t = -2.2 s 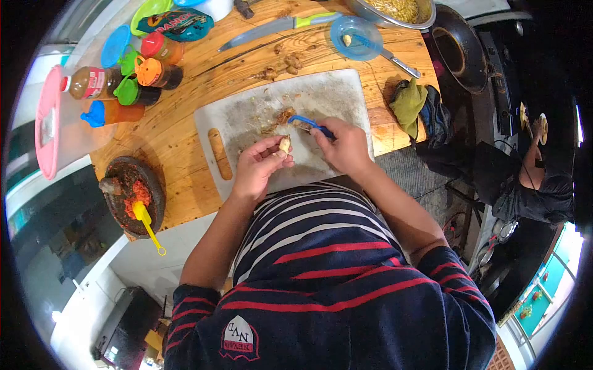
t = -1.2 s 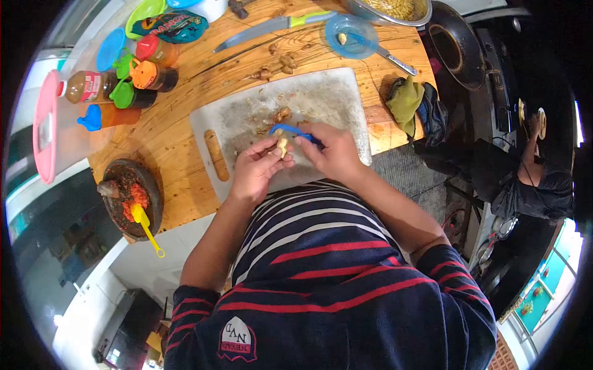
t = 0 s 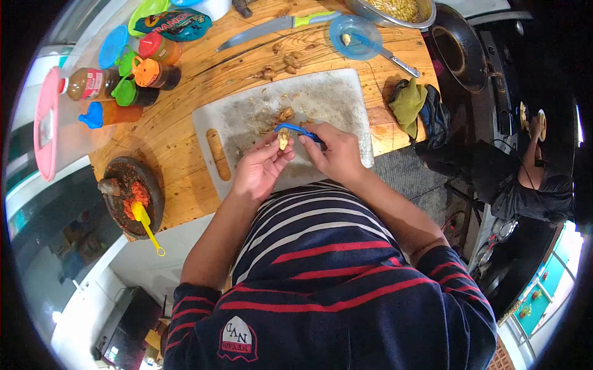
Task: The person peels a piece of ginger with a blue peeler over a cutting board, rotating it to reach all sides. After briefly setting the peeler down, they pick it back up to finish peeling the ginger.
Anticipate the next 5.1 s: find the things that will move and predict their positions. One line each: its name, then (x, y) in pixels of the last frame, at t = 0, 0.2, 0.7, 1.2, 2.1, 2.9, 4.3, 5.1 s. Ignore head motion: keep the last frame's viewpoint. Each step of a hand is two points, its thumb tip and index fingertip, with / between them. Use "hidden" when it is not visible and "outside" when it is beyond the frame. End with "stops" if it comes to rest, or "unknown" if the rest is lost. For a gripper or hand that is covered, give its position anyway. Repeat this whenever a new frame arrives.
blue peeler: (300, 130) (298, 138) (318, 121) (303, 132) (300, 145) stops
partly peeled piece of ginger: (284, 140) (284, 145) (283, 142) (287, 144) (288, 151) (290, 152) (289, 147) (287, 149)
left hand: (274, 140)/(281, 130) (274, 141)/(281, 131) (274, 144)/(284, 132) (283, 145)/(287, 134) (296, 153)/(293, 131) (299, 159)/(297, 138) (295, 148)/(296, 142) (294, 154)/(291, 140)
right hand: (304, 138)/(308, 129) (302, 146)/(304, 137) (318, 129)/(322, 124) (304, 138)/(308, 130) (305, 153)/(308, 142) (306, 153)/(308, 143) (312, 145)/(314, 136) (308, 145)/(311, 137)

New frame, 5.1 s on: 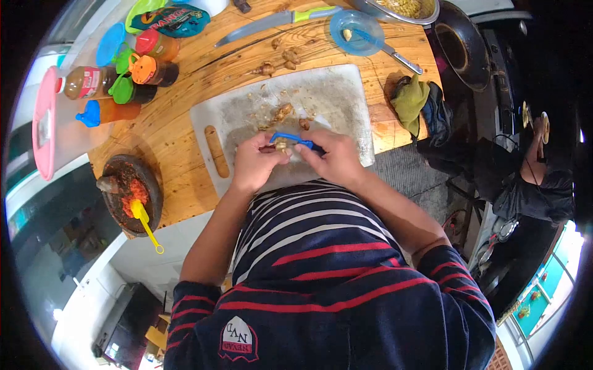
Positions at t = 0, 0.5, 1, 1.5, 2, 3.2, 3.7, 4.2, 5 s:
blue peeler: (296, 139) (296, 134) (311, 125) (303, 138) (301, 131) (304, 128) (302, 127) (301, 135) (303, 136)
partly peeled piece of ginger: (281, 146) (282, 145) (279, 144) (284, 146) (279, 142) (277, 134) (280, 135) (283, 143) (283, 148)
left hand: (288, 151)/(285, 138) (289, 151)/(285, 142) (289, 148)/(284, 143) (291, 149)/(287, 144) (288, 145)/(282, 138) (277, 133)/(278, 125) (277, 139)/(280, 128) (281, 146)/(283, 127) (277, 148)/(285, 138)
right hand: (302, 143)/(305, 134) (302, 142)/(305, 134) (312, 135)/(316, 126) (306, 144)/(309, 136) (303, 139)/(308, 131) (305, 134)/(309, 125) (303, 134)/(308, 124) (303, 144)/(307, 135) (308, 144)/(309, 134)

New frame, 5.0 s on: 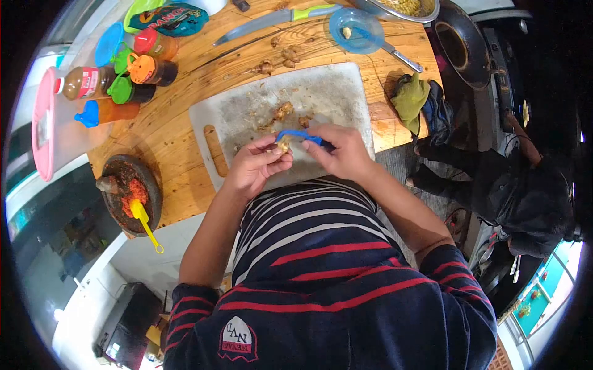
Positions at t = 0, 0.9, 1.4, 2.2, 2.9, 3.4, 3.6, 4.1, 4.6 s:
blue peeler: (303, 135) (298, 134) (313, 120) (305, 130) (302, 128) (306, 127) (322, 123) (304, 125) (296, 136)
right hand: (308, 142)/(309, 133) (304, 143)/(307, 134) (314, 129)/(318, 119) (309, 138)/(313, 129) (305, 137)/(308, 128) (312, 132)/(314, 124) (322, 131)/(327, 125) (304, 134)/(307, 126) (298, 145)/(301, 135)

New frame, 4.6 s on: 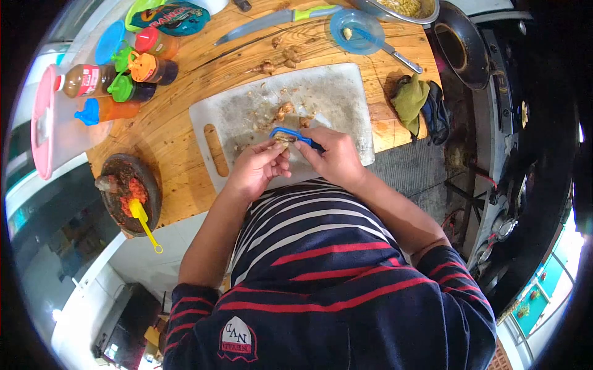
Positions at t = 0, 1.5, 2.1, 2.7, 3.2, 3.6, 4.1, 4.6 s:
blue peeler: (296, 135) (313, 118) (307, 122) (292, 136) (298, 131) (305, 122) (293, 136) (293, 131)
right hand: (299, 144)/(302, 135) (313, 126)/(317, 118) (308, 132)/(311, 123) (298, 142)/(301, 132) (301, 139)/(303, 130) (306, 131)/(311, 123) (301, 141)/(304, 130) (298, 141)/(302, 130)

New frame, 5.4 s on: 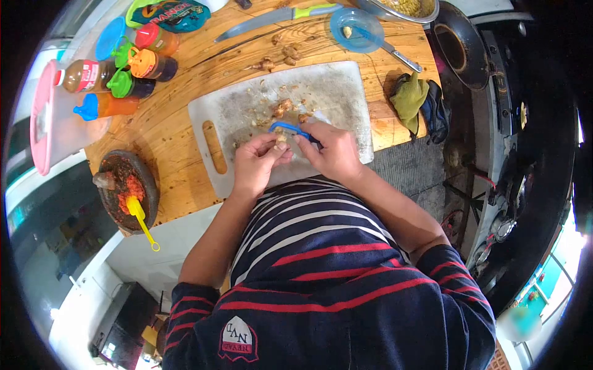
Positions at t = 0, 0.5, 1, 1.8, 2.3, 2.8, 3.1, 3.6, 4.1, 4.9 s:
left hand: (282, 140)/(281, 134) (281, 143)/(280, 136) (280, 144)/(276, 134) (280, 144)/(276, 136) (279, 147)/(277, 138) (282, 146)/(277, 134) (275, 137)/(271, 118) (283, 136)/(281, 122) (287, 140)/(282, 128) (285, 141)/(281, 132)
right hand: (300, 136)/(303, 125) (302, 131)/(306, 124) (300, 139)/(302, 128) (303, 136)/(307, 130) (301, 138)/(306, 130) (299, 136)/(300, 134) (294, 137)/(293, 139) (299, 129)/(302, 124) (299, 137)/(303, 127) (305, 134)/(308, 127)

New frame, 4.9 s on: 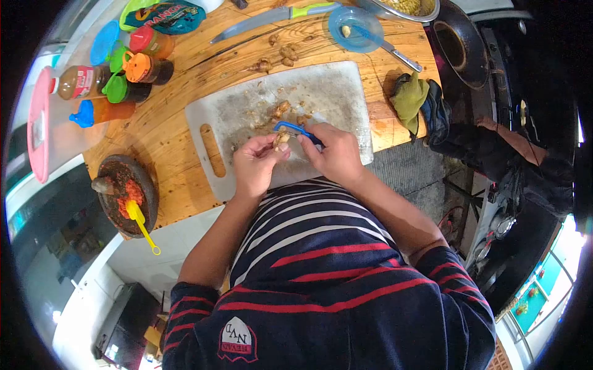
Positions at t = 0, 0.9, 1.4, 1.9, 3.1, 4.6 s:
blue peeler: (299, 129) (304, 132) (295, 132) (317, 120) (295, 133) (319, 121)
left hand: (284, 144)/(279, 135) (274, 146)/(274, 140) (277, 144)/(278, 134) (272, 146)/(275, 136) (275, 142)/(274, 136) (269, 142)/(268, 134)
right hand: (303, 137)/(307, 130) (308, 140)/(312, 132) (299, 140)/(303, 131) (318, 126)/(321, 122) (298, 143)/(302, 135) (320, 130)/(326, 128)

